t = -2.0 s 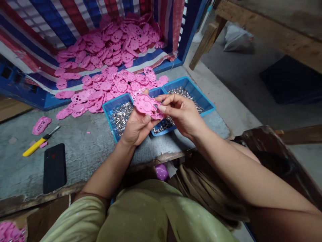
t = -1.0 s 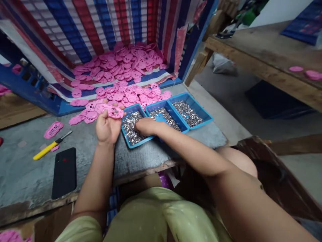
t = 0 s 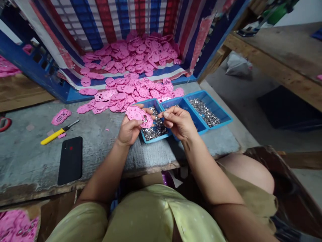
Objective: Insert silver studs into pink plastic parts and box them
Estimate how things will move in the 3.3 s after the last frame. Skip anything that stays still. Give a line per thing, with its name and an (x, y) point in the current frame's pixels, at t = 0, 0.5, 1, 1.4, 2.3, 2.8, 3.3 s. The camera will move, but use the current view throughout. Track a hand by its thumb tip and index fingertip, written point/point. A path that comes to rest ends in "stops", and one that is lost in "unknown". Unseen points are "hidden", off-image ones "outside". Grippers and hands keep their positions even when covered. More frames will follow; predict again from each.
pink plastic part: (139, 117) (139, 119) (137, 118) (139, 120) (142, 129) (142, 129) (137, 121)
small silver stud: (158, 116) (154, 120) (153, 119) (154, 117) (150, 127) (149, 128) hidden
left hand: (144, 122)/(142, 104) (155, 121)/(146, 112) (152, 118)/(143, 112) (147, 119)/(143, 112) (150, 146)/(141, 120) (152, 153)/(144, 120) (129, 126)/(140, 108)
right hand: (162, 114)/(167, 116) (154, 121)/(152, 118) (151, 119)/(154, 120) (153, 117)/(157, 121) (148, 128)/(154, 133) (148, 130)/(154, 133) (155, 121)/(160, 122)

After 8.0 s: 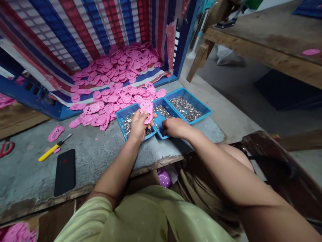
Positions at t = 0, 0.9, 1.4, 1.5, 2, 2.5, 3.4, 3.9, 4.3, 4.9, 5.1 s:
pink plastic part: (147, 111) (140, 109) (141, 110) (141, 109) (141, 109) (150, 112) (152, 113) (160, 116) (163, 119) (165, 122) (165, 121)
left hand: (148, 109)/(147, 111) (141, 107)/(141, 109) (143, 107)/(142, 110) (144, 107)/(142, 110) (150, 110)/(144, 111) (163, 118)/(152, 113) (166, 118)/(152, 115) (159, 119)/(159, 106) (163, 120)/(164, 108) (165, 120)/(168, 110) (166, 119)/(168, 110)
right hand: (164, 132)/(162, 131) (169, 117)/(170, 116) (155, 128)/(154, 129) (156, 126)/(154, 127) (158, 121)/(155, 122) (155, 119)/(164, 120) (158, 121)/(164, 123) (166, 119)/(167, 121) (166, 121)/(170, 124) (166, 123)/(172, 126) (166, 123)/(172, 127)

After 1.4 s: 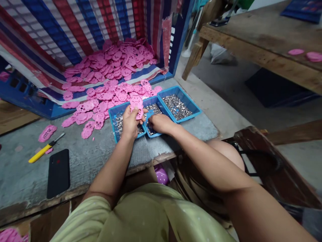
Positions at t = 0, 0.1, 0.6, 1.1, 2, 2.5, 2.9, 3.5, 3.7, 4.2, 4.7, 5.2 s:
pink plastic part: (137, 107) (136, 105) (137, 106) (146, 109) (148, 110) (156, 113) (159, 116) (161, 118) (161, 118) (161, 117) (160, 117) (159, 114)
left hand: (139, 104)/(138, 107) (139, 104)/(138, 107) (145, 106)/(139, 108) (159, 115)/(148, 110) (162, 115)/(148, 112) (155, 116)/(155, 102) (159, 117)/(160, 104) (161, 116)/(164, 107) (161, 115)/(164, 107) (162, 116)/(161, 105) (164, 118)/(160, 104) (165, 119)/(158, 103)
right hand: (152, 125)/(150, 127) (152, 123)/(150, 125) (154, 118)/(151, 119) (151, 116)/(160, 116) (153, 117)/(160, 120) (162, 115)/(163, 118) (162, 118)/(166, 121) (162, 120)/(167, 123) (162, 120)/(168, 123) (163, 120)/(168, 123) (163, 119)/(166, 120) (179, 100)/(177, 99)

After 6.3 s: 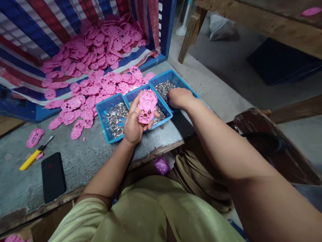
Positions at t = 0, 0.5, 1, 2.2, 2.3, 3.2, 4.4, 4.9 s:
pink plastic part: (147, 106) (145, 106) (144, 106) (140, 104) (140, 104) (140, 104) (147, 105) (147, 104)
left hand: (139, 106)/(144, 91) (139, 106)/(144, 94) (140, 105)/(143, 93) (154, 108)/(139, 98) (153, 107)/(141, 99) (149, 108)/(139, 97) (148, 112)/(137, 94) (148, 111)/(138, 92)
right hand: (171, 102)/(169, 99) (172, 99)/(169, 96) (170, 100)/(168, 98) (156, 109)/(152, 106) (157, 108)/(150, 108) (148, 109)/(155, 112) (152, 110)/(153, 113) (151, 109)/(154, 107)

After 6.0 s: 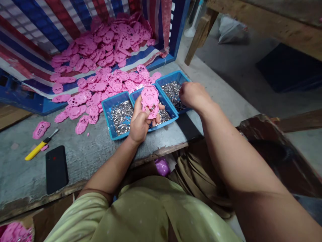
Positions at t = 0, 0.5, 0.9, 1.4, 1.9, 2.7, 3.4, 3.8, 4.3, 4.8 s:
pink plastic part: (150, 101) (150, 101) (150, 102) (147, 102) (148, 103) (147, 106) (147, 106) (140, 105) (122, 101) (105, 106)
small silver stud: hidden hidden (177, 94) (157, 107) (158, 110) (157, 105) (156, 106) hidden hidden hidden
left hand: (151, 109)/(144, 89) (151, 110)/(144, 89) (151, 111)/(143, 90) (163, 112)/(144, 94) (162, 110)/(145, 93) (164, 116)/(152, 91) (162, 115)/(151, 92) (152, 111)/(141, 89) (128, 101)/(126, 89) (75, 92)/(109, 96)
right hand: (183, 97)/(179, 94) (182, 96)/(178, 97) (175, 95)/(178, 94) (153, 110)/(163, 109) (152, 111)/(163, 111) (158, 105)/(161, 108) (157, 104)/(162, 105) (161, 98)/(165, 99) (151, 118)/(148, 117) (133, 118)/(131, 118)

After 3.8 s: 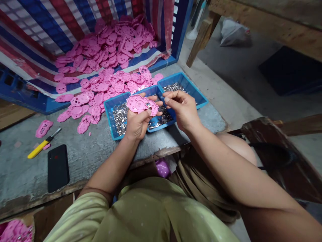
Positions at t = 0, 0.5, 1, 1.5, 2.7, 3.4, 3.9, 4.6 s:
pink plastic part: (142, 106) (124, 101) (107, 106) (100, 111) (113, 110) (113, 113) (112, 112) (118, 114)
small silver stud: hidden hidden hidden hidden (126, 110) (134, 105) (129, 106) (127, 108)
left hand: (154, 111)/(143, 90) (131, 102)/(129, 89) (79, 92)/(112, 96) (76, 101)/(103, 102) (128, 112)/(121, 102) (112, 110)/(121, 99) (123, 122)/(111, 102) (129, 123)/(115, 107)
right hand: (163, 99)/(167, 100) (153, 119)/(149, 118) (135, 118)/(133, 119) (129, 120)/(128, 121) (122, 109)/(130, 112) (135, 107)/(134, 106) (123, 105)/(134, 106) (127, 108)/(129, 112)

